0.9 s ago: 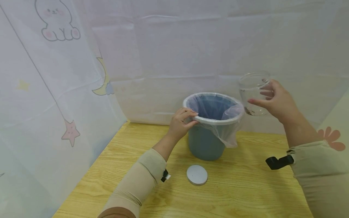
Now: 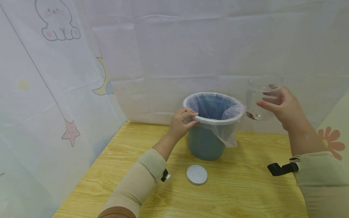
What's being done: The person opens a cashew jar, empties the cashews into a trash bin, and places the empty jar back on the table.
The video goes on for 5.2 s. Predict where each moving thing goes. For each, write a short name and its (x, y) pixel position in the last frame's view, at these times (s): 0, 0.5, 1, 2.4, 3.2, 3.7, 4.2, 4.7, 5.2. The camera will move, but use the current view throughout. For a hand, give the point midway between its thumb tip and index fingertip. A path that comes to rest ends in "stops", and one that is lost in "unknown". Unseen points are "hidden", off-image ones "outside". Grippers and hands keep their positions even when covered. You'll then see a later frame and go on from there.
clear plastic jar: (263, 98) (266, 106) (266, 113) (249, 135) (238, 147) (234, 154) (232, 157) (228, 163) (225, 166)
right hand: (268, 93) (270, 101) (270, 109) (253, 132) (243, 145) (239, 151) (238, 155) (234, 161) (232, 164)

